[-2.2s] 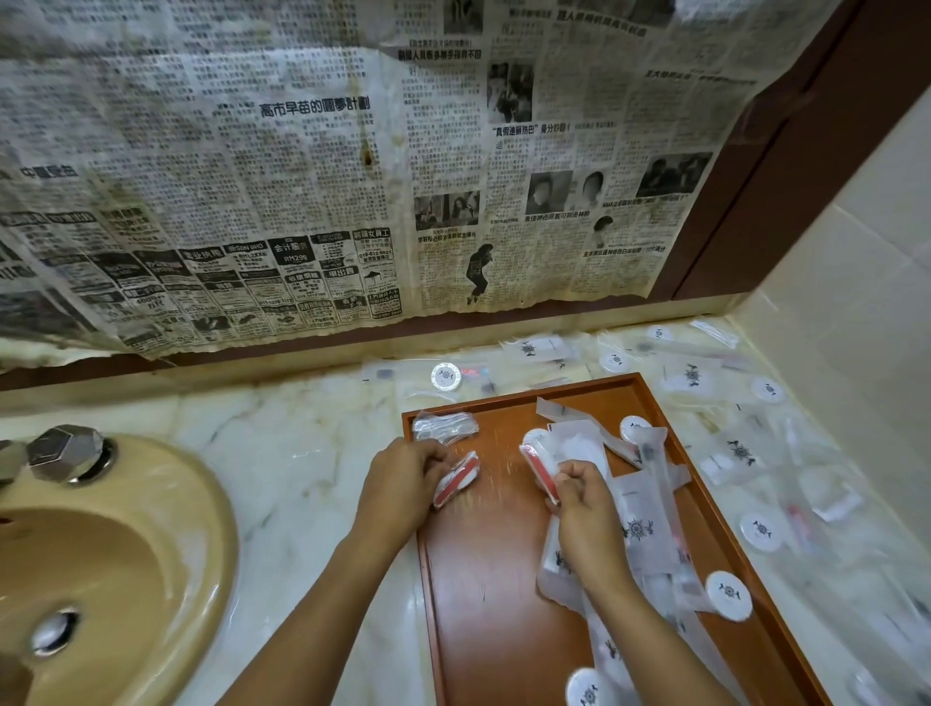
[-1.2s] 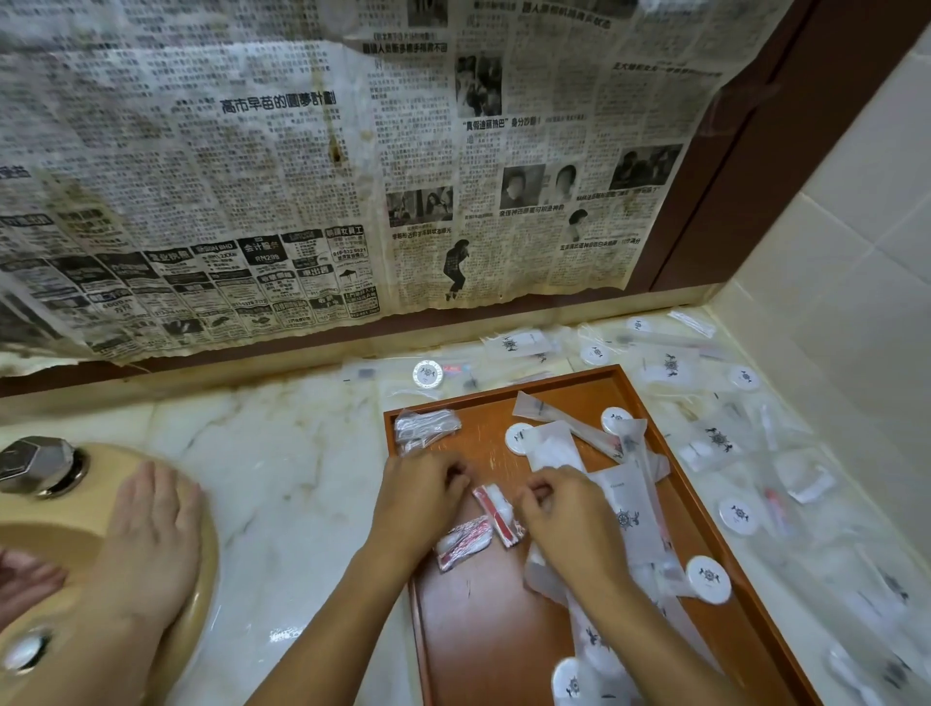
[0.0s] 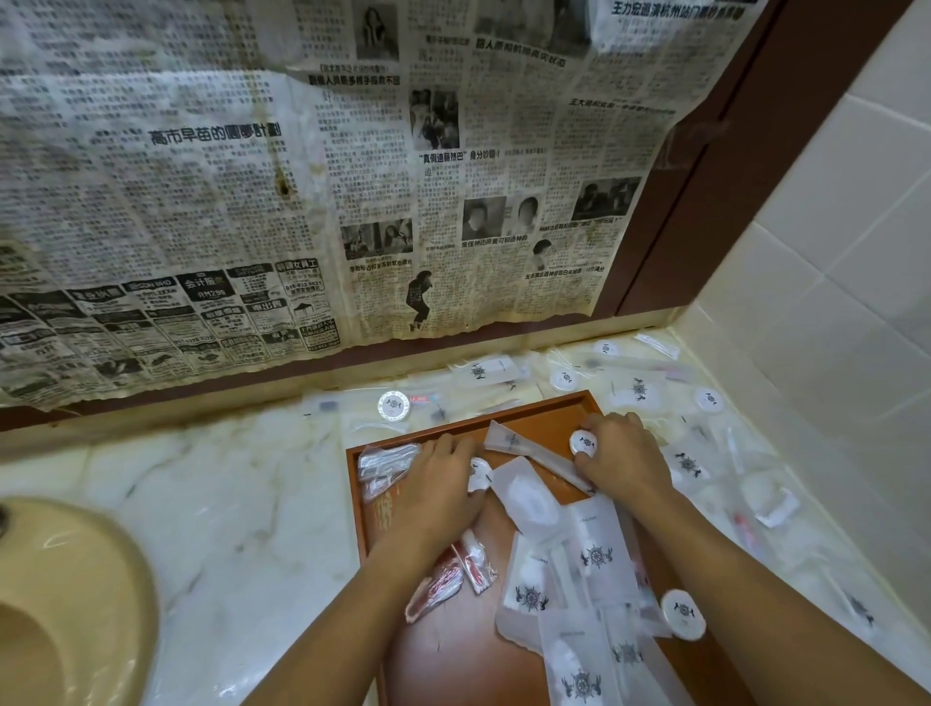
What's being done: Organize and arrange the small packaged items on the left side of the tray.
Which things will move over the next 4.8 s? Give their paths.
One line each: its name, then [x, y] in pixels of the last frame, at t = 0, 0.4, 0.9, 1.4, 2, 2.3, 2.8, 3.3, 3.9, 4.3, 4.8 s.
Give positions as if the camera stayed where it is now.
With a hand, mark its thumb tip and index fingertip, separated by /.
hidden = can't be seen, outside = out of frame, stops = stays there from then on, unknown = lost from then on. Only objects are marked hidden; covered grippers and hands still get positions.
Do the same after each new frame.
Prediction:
small red and white packet: [435, 590] [435, 590] [435, 590] [435, 590] [435, 590] [435, 590] [435, 590] [437, 580] [460, 680] outside outside
small red and white packet: [474, 560] [474, 560] [474, 560] [474, 560] [474, 560] [474, 560] [474, 560] [465, 571] [454, 650] [445, 697] outside
small round white box: [476, 475] [414, 485] [387, 531] stops
small round white box: [583, 443] [534, 421] [433, 492] [423, 511] stops
left hand: [484, 476]/[483, 438] [426, 496]/[423, 452] [387, 539]/[397, 500] [381, 551]/[396, 502] [384, 551]/[392, 504] [384, 551]/[393, 506] [387, 556]/[395, 517] [427, 605]/[426, 587] outside/[446, 693] outside outside
right hand: [585, 451]/[584, 422] [528, 432]/[536, 394] [430, 509]/[424, 463] [424, 523]/[410, 471] [426, 527]/[415, 477] [424, 528]/[414, 477] [455, 528]/[453, 488] [482, 556]/[467, 541] [467, 624]/[450, 619] [456, 659]/[442, 671] [443, 695]/outside

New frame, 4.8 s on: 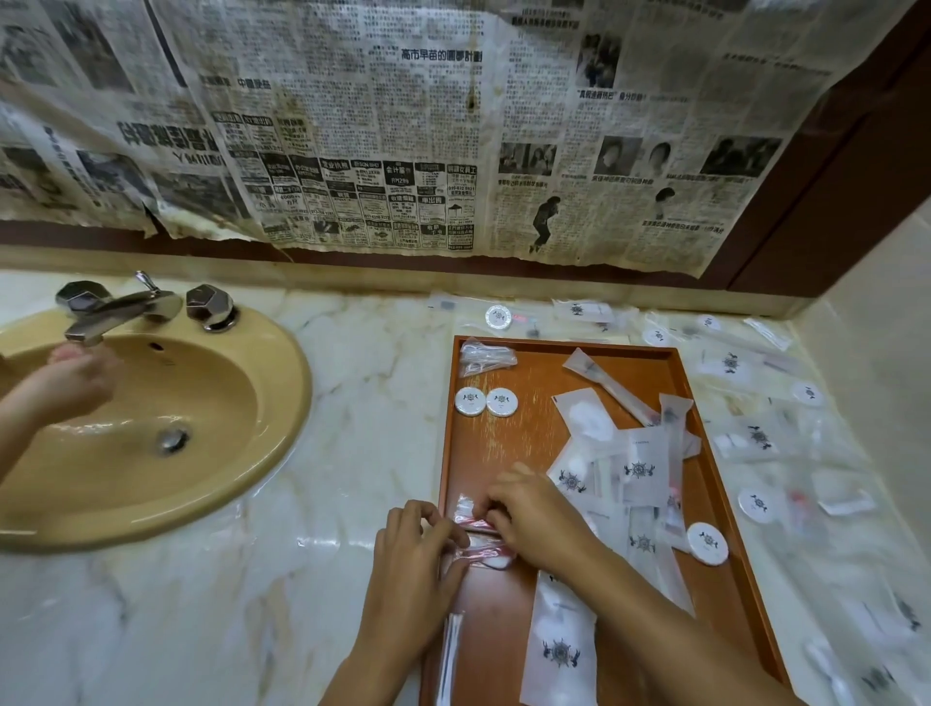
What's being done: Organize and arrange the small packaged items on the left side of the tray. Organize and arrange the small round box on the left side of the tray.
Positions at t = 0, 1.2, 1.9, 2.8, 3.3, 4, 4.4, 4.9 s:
small round white box: [557, 588] hidden [550, 569] [480, 438] [470, 427] stops
small round white box: [707, 543] [705, 542] [710, 536] [601, 456] [579, 438] [509, 428] [501, 431] [501, 430]
frosted sachet with black crest: [560, 649] [560, 649] [539, 673] [561, 638] stops
left hand: [464, 564]/[464, 545] [558, 567]/[576, 553] [577, 599]/[586, 544] [482, 450]/[504, 405] [468, 433]/[493, 401] [476, 435]/[461, 405] stops
right hand: [487, 503]/[474, 510] [717, 561]/[706, 518] [714, 555]/[711, 507] [597, 472]/[599, 420] [575, 453]/[575, 405] [509, 437]/[502, 400] [500, 439]/[491, 406] [501, 440]/[496, 406]

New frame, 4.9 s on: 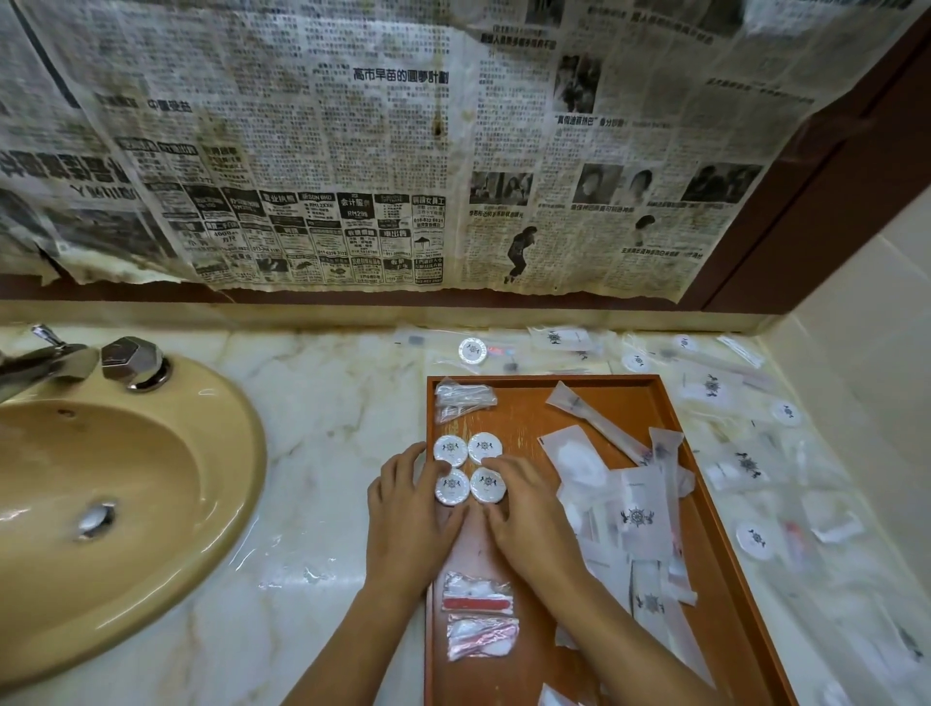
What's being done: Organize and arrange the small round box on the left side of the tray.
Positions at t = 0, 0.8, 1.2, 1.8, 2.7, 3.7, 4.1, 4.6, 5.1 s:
small round white box: outside outside outside outside [695, 672] [680, 621] [686, 612] [688, 601] [695, 559]
frosted sachet with black crest: outside outside outside [507, 705] stops
frosted sachet with small white bottle: [563, 533] [563, 533] [563, 533] [563, 533] [557, 535] [606, 531] [636, 539] [619, 557] [617, 561]
frosted sachet with small white tube: [637, 514] [637, 514] [637, 514] [637, 514] [637, 514] [614, 466] [626, 474] [616, 486] [608, 486]
plain frosted sachet with white pad: [575, 457] [575, 457] [575, 457] [575, 457] [575, 457] [578, 453] [594, 455] [594, 455] [585, 447]
left hand: [462, 500]/[444, 466] [613, 590]/[620, 570] outside outside/[551, 695] [656, 601]/[673, 563] [614, 534]/[608, 471] [635, 532]/[658, 461] [594, 525]/[599, 500] [594, 491]/[579, 446]
right hand: [490, 499]/[481, 460] [673, 602]/[669, 570] outside outside [728, 691]/[731, 684] [711, 634]/[714, 628] [713, 623]/[719, 617] [722, 613]/[727, 612] [734, 572]/[729, 547]

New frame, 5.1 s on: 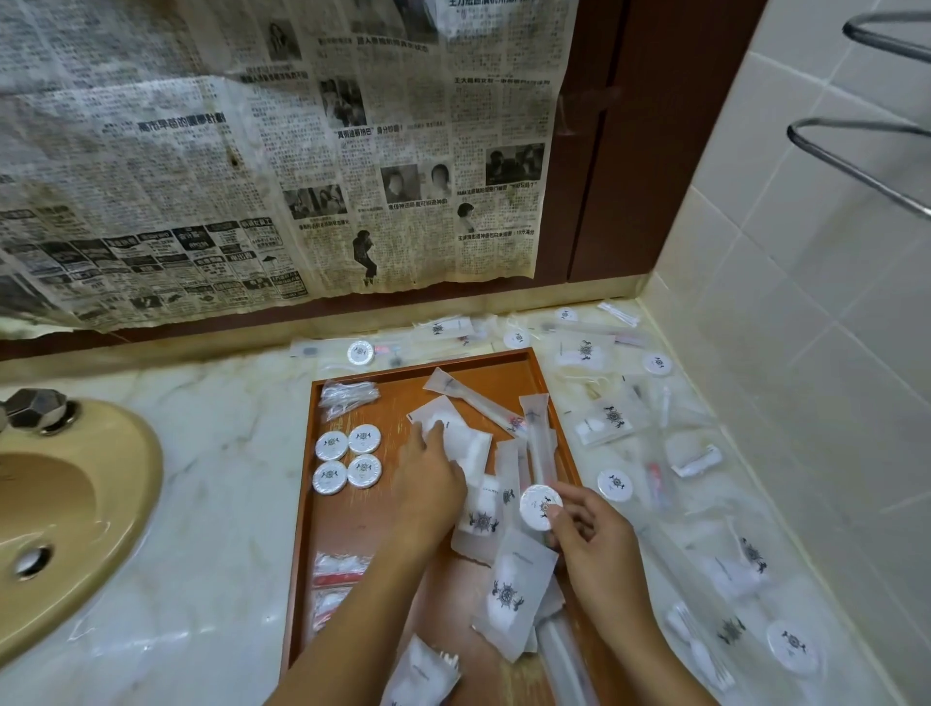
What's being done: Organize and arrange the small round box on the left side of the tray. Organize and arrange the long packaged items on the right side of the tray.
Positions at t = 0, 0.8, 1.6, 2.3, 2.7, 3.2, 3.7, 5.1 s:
small round white box: [541, 507] [532, 493] [448, 456] [362, 425] [355, 424] [360, 435] stops
small round white box: hidden [448, 435] [381, 458] [329, 444] stops
frosted sachet with small white tube: [470, 454] [508, 460] stops
plain frosted sachet with white pad: [436, 421] [466, 427] stops
left hand: [448, 460]/[438, 421] [444, 438]/[447, 407] [386, 462]/[378, 417] [324, 451]/[331, 402] [304, 444]/[317, 407] [303, 445]/[318, 416] [304, 451]/[318, 416] [302, 466]/[316, 436]
right hand: [551, 509]/[548, 488] [544, 499]/[538, 471] [442, 472]/[452, 433] [361, 439]/[353, 400] [353, 434]/[344, 402] [363, 441]/[347, 411] [347, 449]/[358, 412] [356, 555]/[342, 510]

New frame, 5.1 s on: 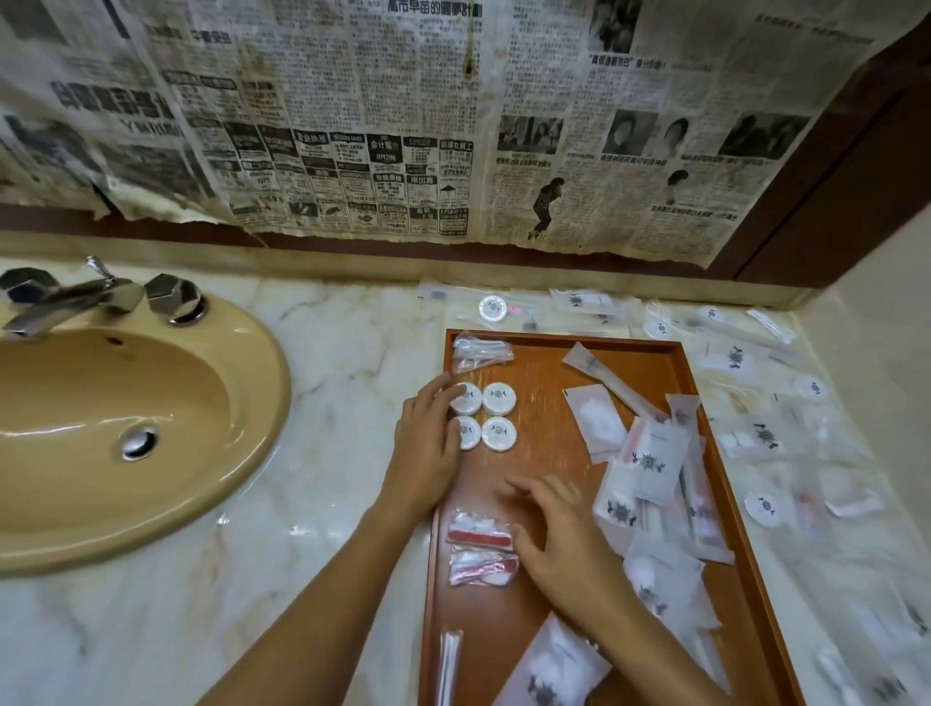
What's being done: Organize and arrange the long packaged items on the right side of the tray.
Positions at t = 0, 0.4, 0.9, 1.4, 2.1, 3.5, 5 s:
clear cotton swab packet: [448, 667] [448, 667] [448, 638] [447, 660] [505, 457] [481, 465] [481, 465]
clear cotton swab packet: hidden [567, 641] [607, 664] [579, 698] [627, 617] [474, 478] [483, 484]
left hand: [453, 417]/[466, 388] [455, 597]/[448, 596] [470, 654]/[446, 637] [465, 640]/[459, 673] [511, 456]/[503, 451] [414, 490]/[430, 478] [434, 494]/[440, 477]
right hand: [513, 522]/[502, 473] [541, 626]/[521, 593] [614, 690]/outside [593, 696]/outside [635, 639]/[658, 658] [489, 467]/[486, 474] [546, 601]/[547, 570]

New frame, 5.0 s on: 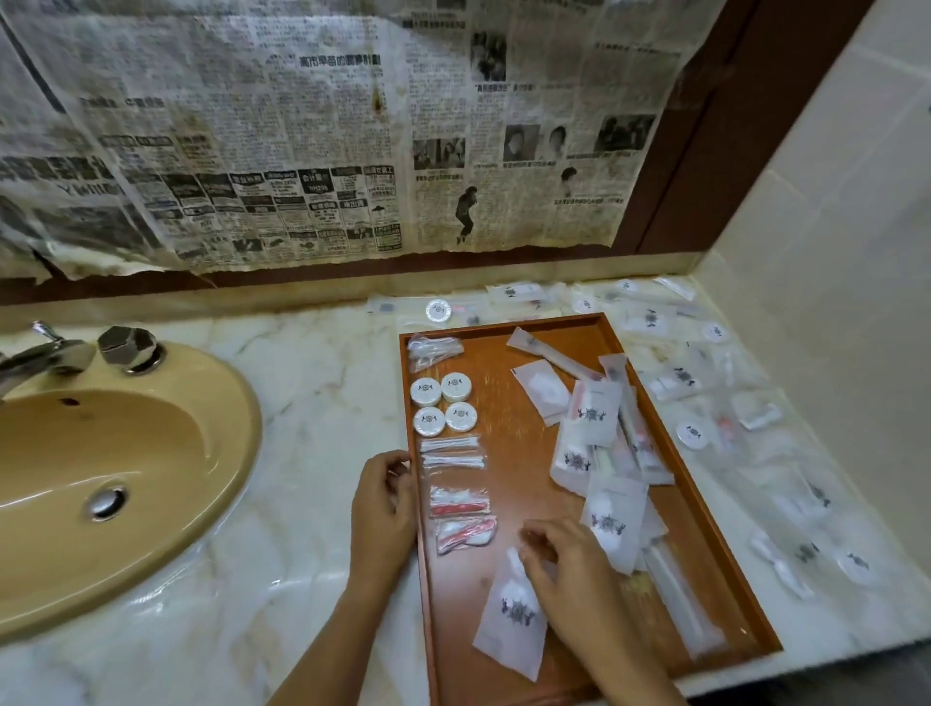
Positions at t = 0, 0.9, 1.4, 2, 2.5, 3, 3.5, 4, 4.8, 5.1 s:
frosted sachet with black crest: [516, 613] [525, 594] [511, 618] [497, 664] stops
frosted sachet with black crest: [611, 521] [611, 521] [611, 521] [611, 521] [611, 521] [611, 521] [607, 521] [587, 515] [516, 539] [501, 605]
left hand: [410, 473]/[413, 458] [495, 595]/[471, 605] [479, 623]/[470, 614] [458, 647]/[484, 647] [457, 650]/[483, 649] [552, 586]/[567, 570] [630, 584]/[623, 535] [610, 534]/[612, 537] [467, 538]/[468, 548] [449, 629]/[447, 643]
right hand: [523, 545]/[520, 520] [561, 570]/[563, 576] [555, 618]/[561, 623] [533, 670]/[535, 654] [548, 651]/[542, 653] [643, 580]/[631, 570] [679, 551]/[663, 535] [664, 534]/[652, 508] [565, 550]/[563, 544] [544, 615]/[532, 601]

